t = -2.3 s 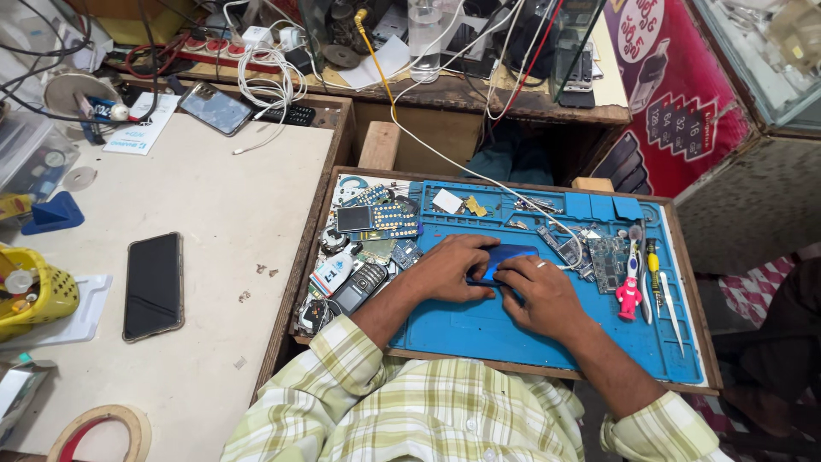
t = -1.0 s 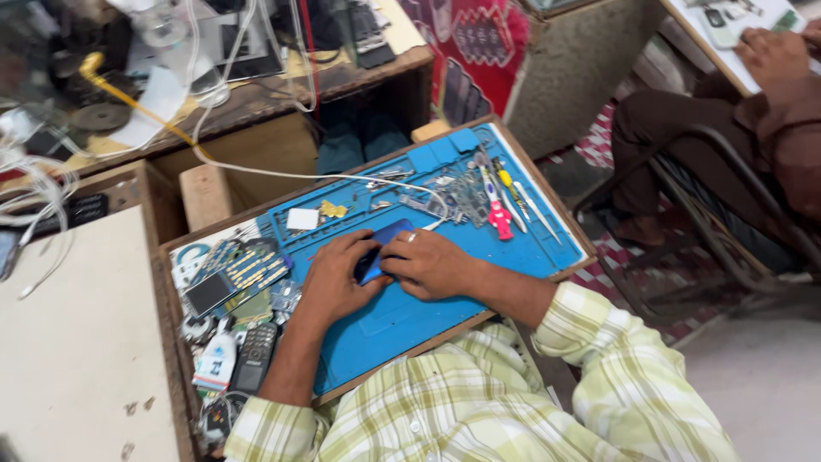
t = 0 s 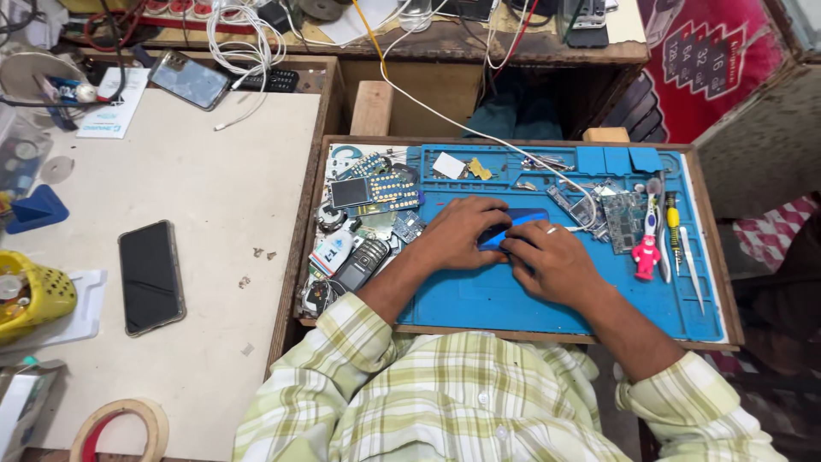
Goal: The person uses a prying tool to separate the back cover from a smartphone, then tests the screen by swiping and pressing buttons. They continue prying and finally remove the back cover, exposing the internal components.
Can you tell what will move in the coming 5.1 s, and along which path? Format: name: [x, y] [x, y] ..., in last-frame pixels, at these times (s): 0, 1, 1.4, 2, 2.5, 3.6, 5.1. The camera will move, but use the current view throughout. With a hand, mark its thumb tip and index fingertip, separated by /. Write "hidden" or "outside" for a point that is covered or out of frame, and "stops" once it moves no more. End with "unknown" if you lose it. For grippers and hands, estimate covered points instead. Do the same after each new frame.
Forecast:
left hand: [500, 262]/[508, 223] [494, 263]/[504, 224] [494, 265]/[502, 227] [499, 262]/[507, 226] [499, 260]/[507, 225] [499, 261]/[506, 225] [499, 261]/[483, 242]

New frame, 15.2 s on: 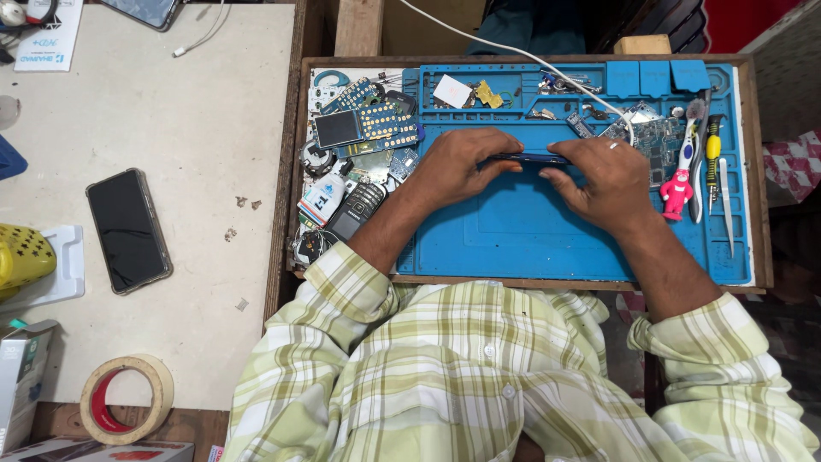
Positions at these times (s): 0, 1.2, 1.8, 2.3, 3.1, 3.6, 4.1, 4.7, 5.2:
smartphone body with black screen: [526, 159] [497, 155] [496, 160] [497, 158] [498, 165] [502, 167] [486, 180] [495, 163] [491, 166]
blue phone back cover: [526, 157] [500, 152] [500, 157] [501, 156] [502, 163] [506, 167] [489, 179] [498, 160] [494, 164]
white charging cable: [534, 58] [534, 58] [534, 58] [534, 58] [534, 58] [534, 58] [534, 58] [534, 58] [481, 63]
left hand: [519, 171]/[517, 150] [505, 127]/[484, 90] [509, 144]/[485, 124] [514, 147]/[497, 131] [514, 150]/[501, 135] [521, 158]/[500, 140] [494, 149]/[475, 150] [473, 103]/[462, 127] [456, 100]/[454, 122]
right hand: [541, 173]/[556, 151] [521, 175]/[523, 153] [530, 178]/[527, 155] [531, 171]/[529, 157] [528, 176]/[533, 167] [532, 177]/[537, 175] [496, 197]/[513, 195] [525, 213]/[548, 185] [531, 203]/[540, 197]

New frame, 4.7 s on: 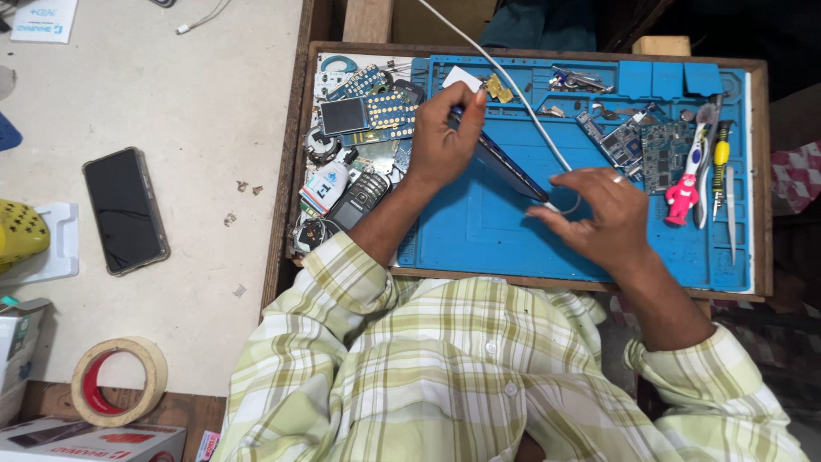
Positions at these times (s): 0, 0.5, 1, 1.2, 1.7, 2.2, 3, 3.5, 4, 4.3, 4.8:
smartphone body with black screen: [503, 158] [497, 162] [499, 157] [504, 155] [504, 149] [506, 155] [485, 156] [485, 163] [422, 182] [425, 183] [434, 176]
blue phone back cover: [505, 155] [504, 159] [508, 155] [511, 154] [509, 148] [516, 152] [532, 131] [569, 110] [536, 142] [526, 148] [530, 151]
white charging cable: [516, 89] [500, 51] [519, 50] stops
left hand: [484, 95]/[470, 120] [465, 92]/[461, 115] [480, 86]/[478, 96] [487, 87]/[484, 85] [497, 93]/[492, 95] [501, 99]/[500, 89] [476, 115]/[477, 68] [483, 97]/[480, 79] [393, 65]/[434, 88] [411, 64]/[438, 87] [430, 67]/[451, 93]
right hand: [530, 210]/[555, 183] [536, 200]/[545, 195] [541, 202]/[540, 176] [543, 197]/[537, 174] [547, 203]/[533, 156] [553, 195]/[538, 155] [578, 168]/[562, 141] [625, 153]/[612, 133] [597, 174]/[578, 171] [588, 181]/[580, 183] [595, 181]/[592, 187]

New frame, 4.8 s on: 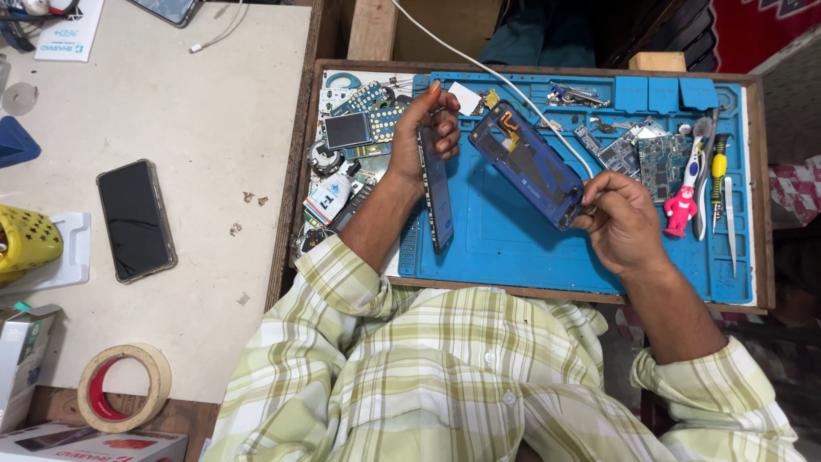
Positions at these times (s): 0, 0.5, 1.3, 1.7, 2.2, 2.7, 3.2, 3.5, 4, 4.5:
smartphone body with black screen: [435, 189] [440, 199] [441, 206] [447, 201] [448, 195] [451, 196] [453, 185] [455, 179] stops
blue phone back cover: [529, 164] [531, 168] [540, 172] [547, 165] [559, 149] [522, 181] [515, 184] stops
left hand: [430, 84]/[451, 109] [466, 107]/[506, 143] [484, 131]/[507, 158] [486, 125]/[516, 160] [455, 100]/[507, 111] [455, 114]/[516, 108] [428, 103]/[495, 78] [425, 104]/[491, 72] [427, 103]/[494, 73] [420, 102]/[487, 73]
right hand: [594, 193]/[591, 199] [605, 192]/[594, 193] [574, 213]/[581, 193] [584, 186]/[596, 161] [595, 168]/[592, 153] [554, 185]/[553, 165] [529, 212]/[533, 191] [477, 275]/[471, 241] [477, 278]/[465, 245] [502, 211]/[486, 178]

